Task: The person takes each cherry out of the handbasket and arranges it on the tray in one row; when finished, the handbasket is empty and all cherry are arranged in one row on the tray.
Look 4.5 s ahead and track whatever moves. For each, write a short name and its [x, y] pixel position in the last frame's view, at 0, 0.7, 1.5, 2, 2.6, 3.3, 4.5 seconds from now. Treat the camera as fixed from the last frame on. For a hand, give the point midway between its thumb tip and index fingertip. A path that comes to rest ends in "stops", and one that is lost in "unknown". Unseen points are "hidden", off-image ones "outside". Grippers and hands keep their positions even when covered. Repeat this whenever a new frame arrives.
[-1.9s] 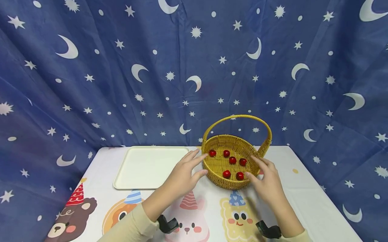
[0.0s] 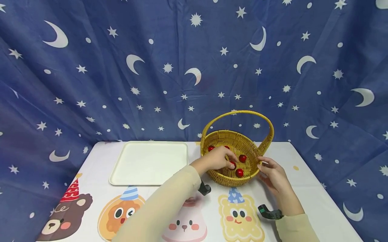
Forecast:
red cherry: [232, 165] [203, 145] [183, 156] [182, 160] stops
left hand: [235, 165] [206, 147] [183, 158] [184, 160] [181, 152] [231, 159] [238, 176]

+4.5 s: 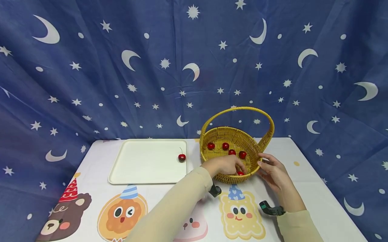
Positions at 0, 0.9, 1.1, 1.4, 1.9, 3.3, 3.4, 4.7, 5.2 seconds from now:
red cherry: [240, 173] [227, 157] [206, 154] [179, 150] [172, 155] hidden hidden [171, 158] [171, 158]
red cherry: [232, 153] [232, 153] [232, 153] [232, 153] [232, 153] [232, 153] [232, 153] [232, 153] [233, 163]
left hand: [238, 173] [228, 160] [209, 156] [181, 152] [174, 157] [199, 154] [203, 155] [233, 154] [233, 164]

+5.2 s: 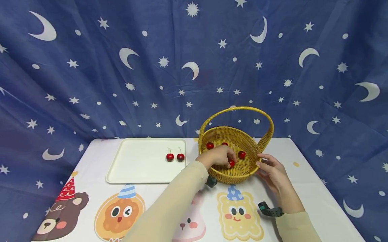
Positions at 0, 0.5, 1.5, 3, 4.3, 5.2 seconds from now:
red cherry: [232, 163] [231, 156] [169, 152] [159, 156] stops
left hand: [232, 164] [232, 158] [172, 153] [161, 157] [161, 157] [202, 158]

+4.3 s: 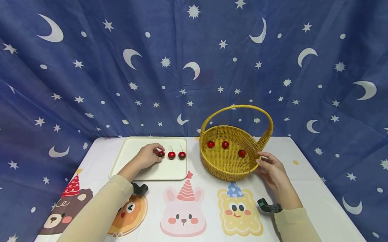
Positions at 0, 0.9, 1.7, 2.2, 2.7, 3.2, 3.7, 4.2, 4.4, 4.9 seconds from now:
red cherry: [210, 145] [210, 145] hidden hidden hidden [222, 158] [224, 153] [175, 149] [156, 146] [151, 153]
left hand: [163, 155] [203, 156] [228, 148] [224, 147] [220, 150] [223, 157] [225, 156] [177, 151] [159, 148] [153, 154]

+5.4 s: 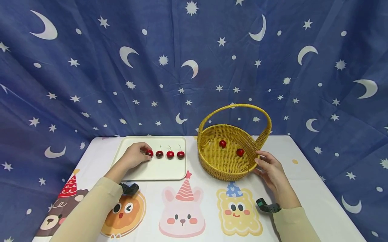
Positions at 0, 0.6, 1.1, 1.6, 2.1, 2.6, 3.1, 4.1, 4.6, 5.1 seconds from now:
red cherry: [222, 143] [222, 143] [222, 143] [222, 143] [222, 143] [227, 152] [226, 155] [157, 149] [138, 154] [138, 154]
left hand: [151, 154] [152, 151] [191, 155] [227, 152] [226, 145] [227, 153] [227, 158] [161, 151] [141, 154] [141, 154]

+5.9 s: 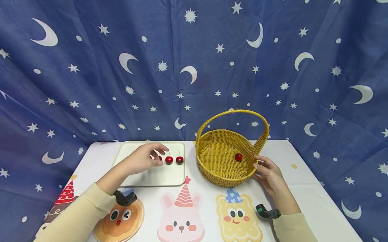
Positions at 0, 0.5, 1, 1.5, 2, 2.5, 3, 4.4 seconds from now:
red cherry: [238, 157] [238, 157] [238, 157] [236, 161] [232, 160] [204, 160] [137, 157] [125, 159]
left hand: [165, 158] [216, 166] [237, 157] [238, 164] [234, 163] [207, 162] [139, 156] [125, 158]

